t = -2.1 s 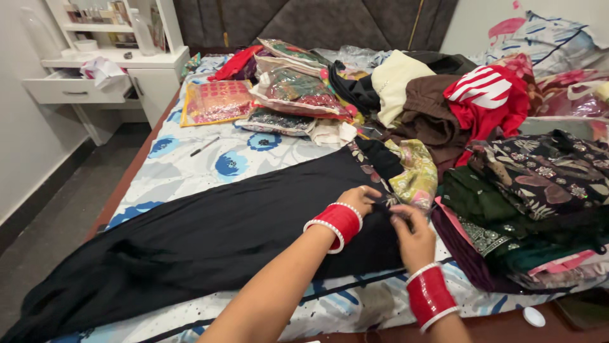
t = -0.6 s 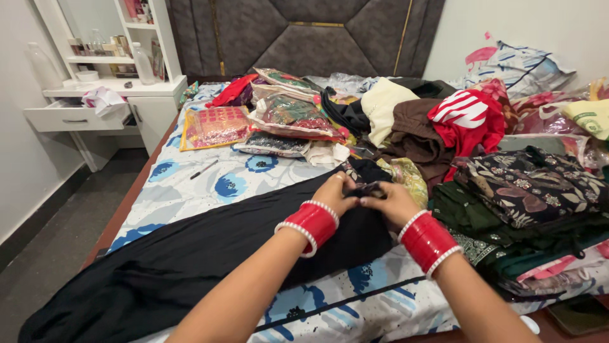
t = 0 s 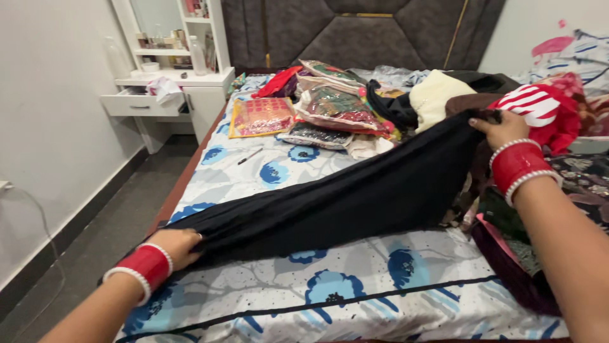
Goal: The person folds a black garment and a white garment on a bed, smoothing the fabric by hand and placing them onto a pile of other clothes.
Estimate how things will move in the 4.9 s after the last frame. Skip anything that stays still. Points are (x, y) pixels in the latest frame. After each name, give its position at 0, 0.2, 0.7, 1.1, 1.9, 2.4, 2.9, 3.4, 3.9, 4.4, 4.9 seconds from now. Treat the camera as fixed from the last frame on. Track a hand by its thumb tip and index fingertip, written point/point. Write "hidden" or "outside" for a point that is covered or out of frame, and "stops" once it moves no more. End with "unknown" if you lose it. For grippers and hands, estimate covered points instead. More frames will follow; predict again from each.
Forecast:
black garment with floral trim: (333, 208) (310, 207) (265, 150) (245, 152) (326, 192) (324, 210) (314, 216) (341, 204) (314, 220) (307, 233) (322, 258)
left hand: (204, 256)/(206, 243) (176, 213)/(161, 208) (59, 106)/(64, 94) outside (191, 107)/(187, 101) (271, 168)/(251, 155) (272, 174)/(249, 165) (268, 175)/(247, 165) (278, 199)/(261, 188) (279, 222)/(268, 208) (289, 256)/(275, 236)
right hand: (472, 121)/(484, 116) (455, 109)/(462, 101) (442, 72)/(451, 67) outside (460, 101)/(474, 91) (393, 167)/(412, 156) (374, 170)/(393, 155) (286, 195)/(290, 181) (374, 191)/(391, 187) (325, 229)/(331, 213) (386, 238)/(404, 227)

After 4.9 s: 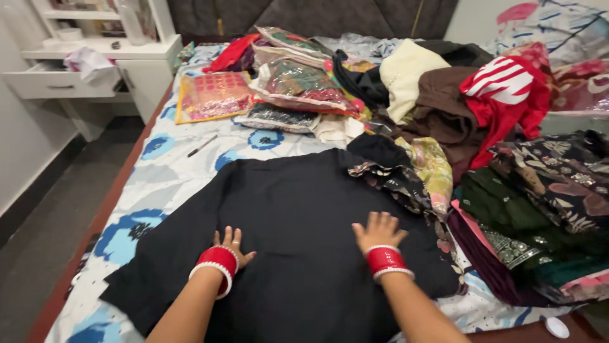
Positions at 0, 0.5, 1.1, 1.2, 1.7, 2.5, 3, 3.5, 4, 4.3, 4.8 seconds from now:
black garment with floral trim: (290, 252) (304, 235) (295, 224) (296, 226) (300, 230) (297, 232) (281, 243) (262, 230) (279, 248) (260, 250) (285, 240)
left hand: (254, 254)/(237, 232) (180, 296)/(164, 236) (17, 233)/outside (44, 239)/outside (121, 267)/(95, 275) (117, 259)/(108, 276) (106, 267)/(110, 285) (100, 266)/(97, 287) (104, 271)/(105, 290) (102, 274)/(96, 290) (68, 256)/(73, 260)
right hand: (358, 225)/(376, 212) (248, 248)/(256, 226) (251, 242)/(258, 222) (250, 242)/(257, 222) (253, 242)/(260, 223) (251, 243)/(259, 229) (190, 324)/(179, 293) (430, 226)/(429, 227) (452, 335)/(436, 307) (267, 274)/(263, 250) (208, 263)/(216, 237)

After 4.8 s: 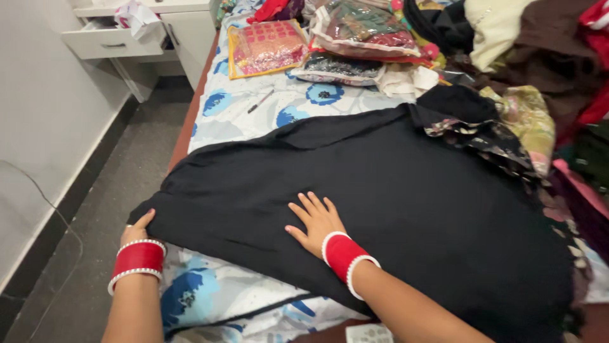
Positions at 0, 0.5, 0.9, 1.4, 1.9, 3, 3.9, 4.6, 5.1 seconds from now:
black garment with floral trim: (362, 210) (361, 207) (364, 199) (340, 209) (340, 207) (354, 227) (351, 209) (345, 226) (335, 211)
left hand: (151, 211)/(154, 215) (170, 201)/(149, 193) (298, 208)/(276, 190) (296, 214)/(271, 195) (292, 210)/(273, 192) (257, 266)/(244, 234) (172, 250)/(180, 240) (142, 253)/(156, 239) (299, 206)/(292, 191)
right hand: (288, 229)/(293, 203) (288, 225)/(293, 200) (321, 224)/(319, 201) (462, 206)/(485, 191) (362, 217)/(365, 192) (299, 305)/(289, 269) (554, 248)/(533, 234) (545, 215)/(518, 200) (375, 228)/(371, 203)

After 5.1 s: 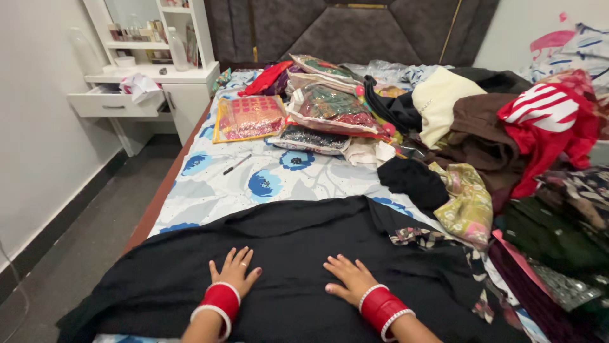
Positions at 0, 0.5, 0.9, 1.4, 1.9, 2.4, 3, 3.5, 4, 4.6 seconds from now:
black garment with floral trim: (290, 272) (285, 262) (293, 271) (295, 279) (289, 271) (278, 252) (279, 255) (286, 252) (290, 249) (322, 242)
left hand: (255, 266)/(250, 251) (250, 222)/(233, 205) (249, 221)/(234, 205) (236, 310)/(235, 288) (97, 279)/(105, 266) (142, 241)/(145, 236) (156, 226)/(156, 222) (262, 240)/(258, 221) (260, 220)/(250, 205) (260, 219)/(250, 203)
right hand: (328, 289)/(325, 263) (394, 212)/(407, 198) (394, 211)/(406, 198) (410, 282)/(400, 259) (437, 235)/(427, 226) (416, 204)/(412, 202) (401, 192)/(401, 192) (389, 199)/(390, 183) (310, 228)/(313, 210) (273, 235)/(278, 213)

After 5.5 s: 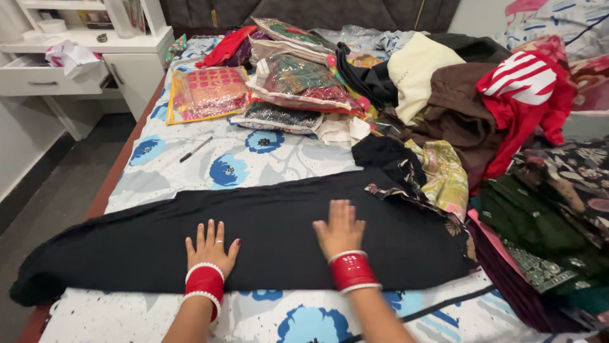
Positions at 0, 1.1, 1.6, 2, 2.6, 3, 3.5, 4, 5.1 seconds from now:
black garment with floral trim: (271, 238) (271, 247) (278, 224) (304, 240) (280, 284) (273, 282) (267, 278) (287, 283) (297, 271)
left hand: (237, 242)/(219, 222) (225, 302)/(217, 263) (79, 243)/(91, 229) (59, 212)/(58, 201) (127, 256)/(115, 250) (144, 242)/(134, 244) (208, 236)/(202, 222) (238, 255)/(214, 240) (238, 244)/(213, 227)
right hand: (317, 224)/(336, 202) (404, 269)/(387, 256) (457, 165)/(445, 155) (579, 111)/(569, 92) (417, 185)/(414, 187) (389, 189)/(389, 188) (318, 219)/(324, 193) (405, 234)/(424, 216) (400, 199)/(407, 182)

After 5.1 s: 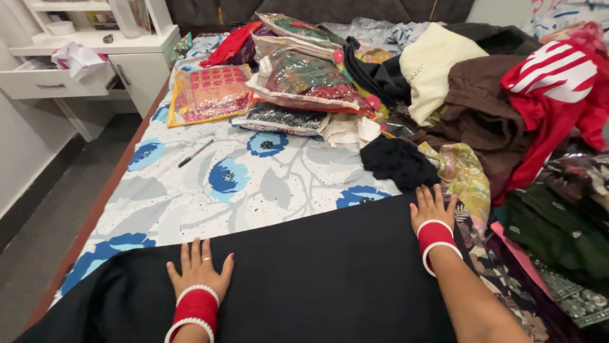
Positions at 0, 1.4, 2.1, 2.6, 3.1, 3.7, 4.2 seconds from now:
black garment with floral trim: (295, 286) (276, 296) (293, 298) (289, 288) (284, 295) (297, 289) (302, 297)
left hand: (230, 256)/(203, 238) (226, 330)/(217, 302) outside outside (116, 297)/(110, 283) (76, 338)/outside (67, 342)/(94, 320)
right hand: (410, 206)/(418, 187) (310, 283)/(324, 255) (194, 312)/(207, 273) (195, 311)/(208, 273) (193, 312)/(206, 273) (190, 311)/(203, 272) (186, 313)/(200, 273)

